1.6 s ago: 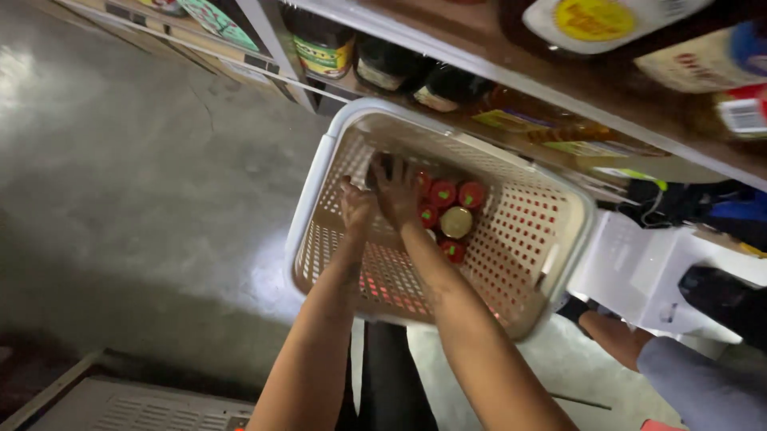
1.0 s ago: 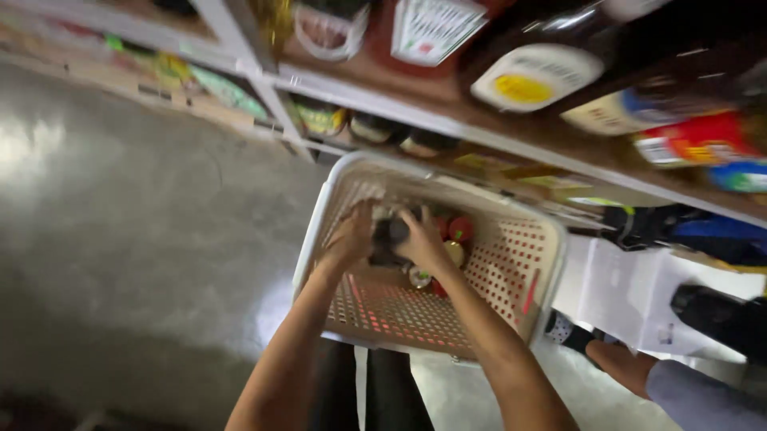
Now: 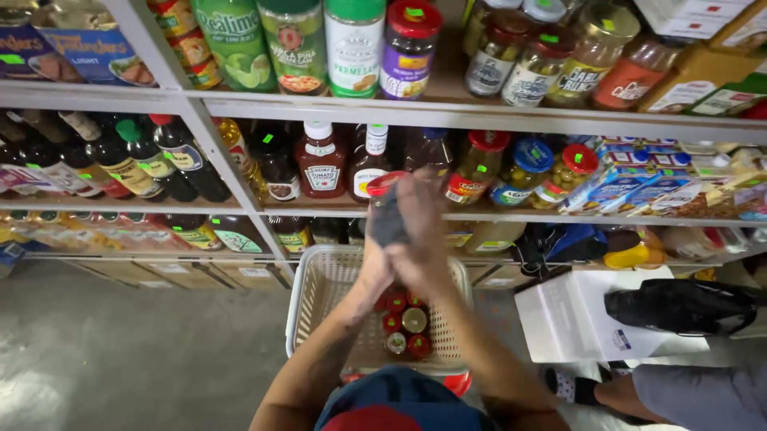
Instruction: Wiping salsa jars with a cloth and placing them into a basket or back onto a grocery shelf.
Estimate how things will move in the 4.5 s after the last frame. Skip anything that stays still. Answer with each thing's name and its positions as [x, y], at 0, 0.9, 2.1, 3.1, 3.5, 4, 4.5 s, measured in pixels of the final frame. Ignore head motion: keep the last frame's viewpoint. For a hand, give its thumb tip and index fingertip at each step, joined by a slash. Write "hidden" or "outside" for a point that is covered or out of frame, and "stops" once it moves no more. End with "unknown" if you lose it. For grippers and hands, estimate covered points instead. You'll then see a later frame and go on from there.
dark gray cloth: [389, 220] [431, 218] [427, 236] [443, 240] [436, 227] [427, 235] [447, 226]
red-lidded jar with purple label: [387, 204] [411, 185] [413, 196] [427, 184] [421, 201] [411, 194] [410, 204]
left hand: [375, 212]/[388, 193] [417, 190]/[397, 159] [404, 175]/[395, 161] [414, 170]/[397, 159] [421, 184]/[415, 172] [389, 160]/[413, 170] [391, 176]/[413, 187]
right hand: [400, 232]/[409, 222] [450, 184]/[434, 185] [439, 190]/[438, 190] [455, 192]/[448, 192] [453, 162]/[440, 165] [428, 175]/[425, 165] [459, 173]/[473, 173]

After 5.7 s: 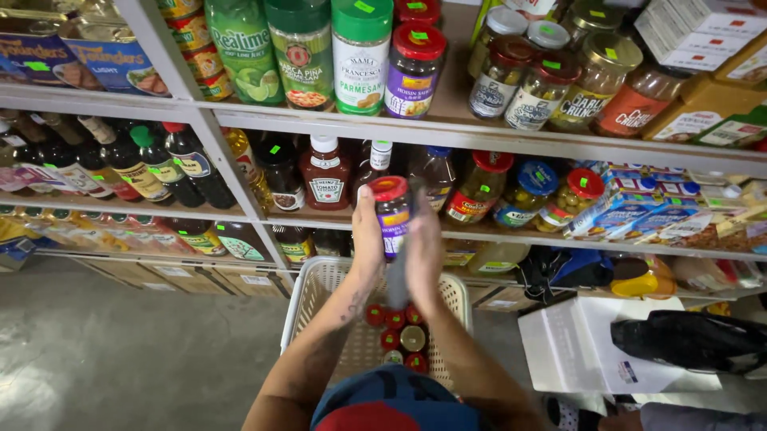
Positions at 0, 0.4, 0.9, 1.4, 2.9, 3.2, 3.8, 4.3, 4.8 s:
dark gray cloth: [403, 261] [418, 268] [407, 246] [402, 227] [416, 269] [424, 240] [419, 208] [431, 242] [421, 225]
red-lidded jar with purple label: [392, 217] [399, 219] [392, 218] [384, 200] [398, 215] [398, 206] [402, 218] stops
left hand: [370, 187]/[386, 189] [376, 189]/[393, 180] [404, 205]/[384, 188] [395, 185]/[384, 180] [388, 201]/[387, 180] [412, 195]/[389, 179] [380, 184]/[396, 187] [380, 184]/[378, 183] [421, 229]/[403, 192]
right hand: [411, 220]/[412, 189] [424, 202]/[405, 201] [407, 199]/[413, 173] [401, 216]/[405, 200] [421, 201]/[403, 196] [445, 198]/[443, 203] [422, 180]/[409, 169] [441, 193]/[452, 189] [422, 183]/[412, 181]

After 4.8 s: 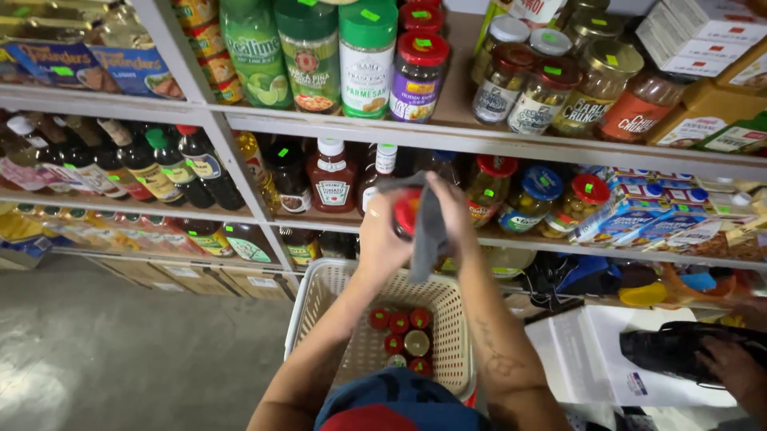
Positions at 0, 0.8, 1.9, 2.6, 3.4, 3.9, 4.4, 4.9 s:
dark gray cloth: [427, 227] [421, 253] [480, 214] [479, 173] [477, 172] [477, 171] [480, 172] [524, 186]
red-lidded jar with purple label: [405, 215] [406, 207] [496, 138] [472, 90] [470, 76] [468, 66] [469, 58] [470, 59]
left hand: [427, 231]/[409, 195] [366, 183]/[386, 177] [503, 185]/[458, 88] [464, 128]/[445, 91] [459, 135]/[451, 105] [459, 132]/[457, 92] [466, 117]/[461, 82] [499, 142]/[504, 92]
right hand: [428, 186]/[418, 184] [453, 208]/[433, 200] [454, 178]/[525, 125] [459, 128]/[494, 108] [463, 117]/[485, 119] [465, 118]/[473, 104] [470, 120]/[477, 85] [530, 114]/[566, 95]

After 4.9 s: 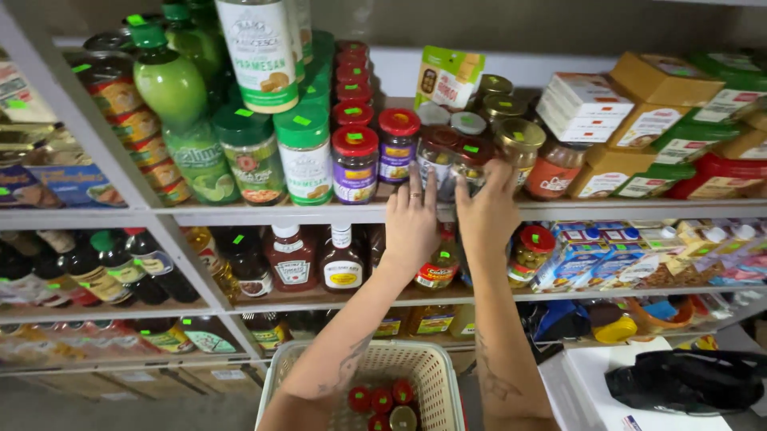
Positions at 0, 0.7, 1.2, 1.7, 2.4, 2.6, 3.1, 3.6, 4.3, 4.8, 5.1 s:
dark gray cloth: [465, 249] [434, 240] [434, 239] [435, 238] [420, 255] [391, 295] [360, 429] [339, 371] [348, 365] [380, 351] [423, 312]
red-lidded jar with purple label: [398, 145] [401, 139] [397, 133] [396, 130] [396, 168] stops
red-lidded jar with purple label and green sticker: [360, 399] [360, 399] [360, 399] [360, 399] [360, 399] [360, 399] [360, 399] [357, 393] [353, 382] [370, 355] [366, 333]
left hand: [436, 212]/[431, 170] [416, 211]/[410, 168] [408, 208]/[407, 175] [406, 206]/[401, 170] [404, 225]/[403, 194] [384, 279]/[384, 258] [338, 419]/[341, 419] [313, 399]/[308, 418] [357, 409]/[342, 359] [392, 403]/[362, 322] [395, 381]/[354, 314]
right hand: [459, 185]/[485, 168] [419, 181]/[412, 160] [410, 181]/[404, 164] [409, 182]/[404, 173] [405, 201]/[408, 184] [380, 276]/[386, 256] [356, 416]/[350, 395] [341, 388]/[332, 373] [344, 376]/[341, 350] [366, 310]/[370, 300] [439, 279]/[441, 278]

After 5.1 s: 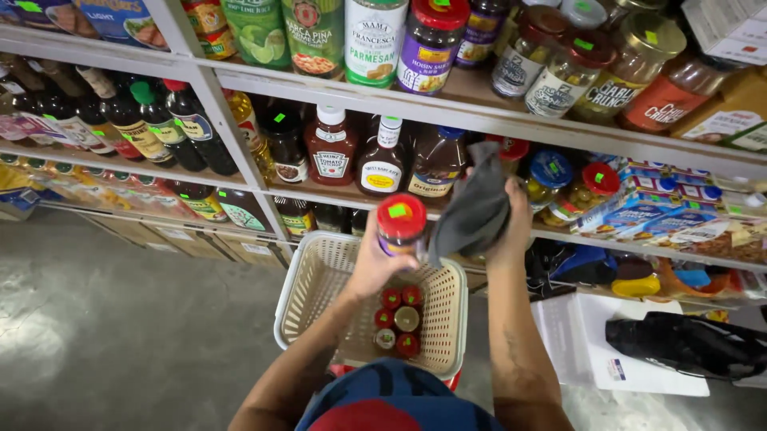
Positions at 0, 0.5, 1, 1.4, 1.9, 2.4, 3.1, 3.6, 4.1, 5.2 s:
dark gray cloth: [472, 210] [425, 231] [424, 276] [406, 235] [399, 240] [427, 247] [435, 239] [429, 252] [462, 216] [421, 224]
red-lidded jar with purple label and green sticker: [400, 227] [408, 220] [417, 221] [396, 207] [390, 207] [417, 201] [418, 196] [408, 199] [413, 197] [401, 199]
left hand: [431, 268]/[399, 199] [404, 199]/[402, 187] [410, 200]/[415, 179] [404, 193]/[398, 182] [401, 194]/[392, 184] [447, 211]/[412, 173] [422, 189]/[406, 167] [392, 181]/[397, 162] [397, 172]/[406, 175] [397, 185]/[403, 175]
right hand: [501, 176]/[498, 179] [433, 182]/[428, 179] [444, 201]/[428, 194] [418, 219]/[427, 183] [414, 215]/[417, 180] [453, 201]/[447, 191] [463, 197]/[455, 192] [452, 191]/[431, 187] [492, 186]/[477, 181] [397, 243]/[412, 202]

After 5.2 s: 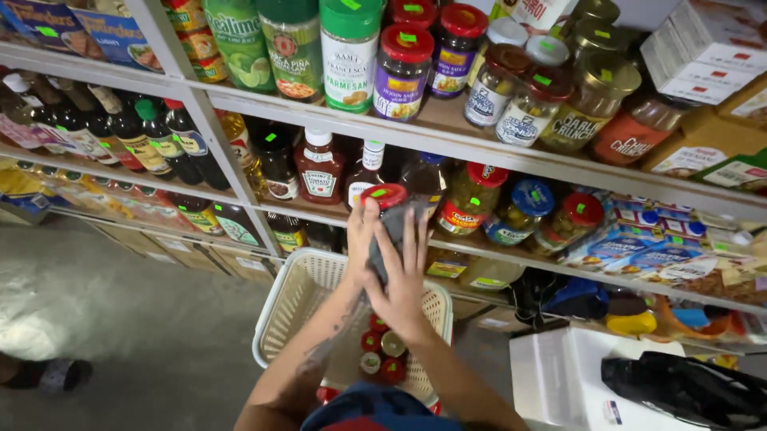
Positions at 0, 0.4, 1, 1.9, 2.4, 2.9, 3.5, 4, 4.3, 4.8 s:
dark gray cloth: [393, 237] [407, 247] [439, 270] [468, 158] [468, 159] [459, 158] [456, 156] [456, 149] [455, 159] [458, 166]
red-lidded jar with purple label and green sticker: [383, 213] [386, 205] [422, 197] [462, 77] [459, 76] [459, 67] [456, 61] [458, 55] [457, 50] [456, 49]
left hand: [375, 199]/[383, 189] [347, 171]/[387, 178] [410, 222]/[423, 156] [444, 118]/[430, 69] [444, 144]/[432, 89] [441, 138]/[437, 95] [437, 138]/[437, 90] [435, 130]/[444, 92] [439, 115]/[445, 101] [438, 116]/[439, 87]
right hand: [370, 255]/[385, 216] [418, 226]/[432, 198] [397, 251]/[436, 201] [446, 126]/[490, 87] [451, 116]/[488, 98] [449, 106]/[482, 97] [444, 102]/[470, 101] [457, 105]/[464, 81] [458, 107]/[462, 82] [454, 114]/[460, 95]

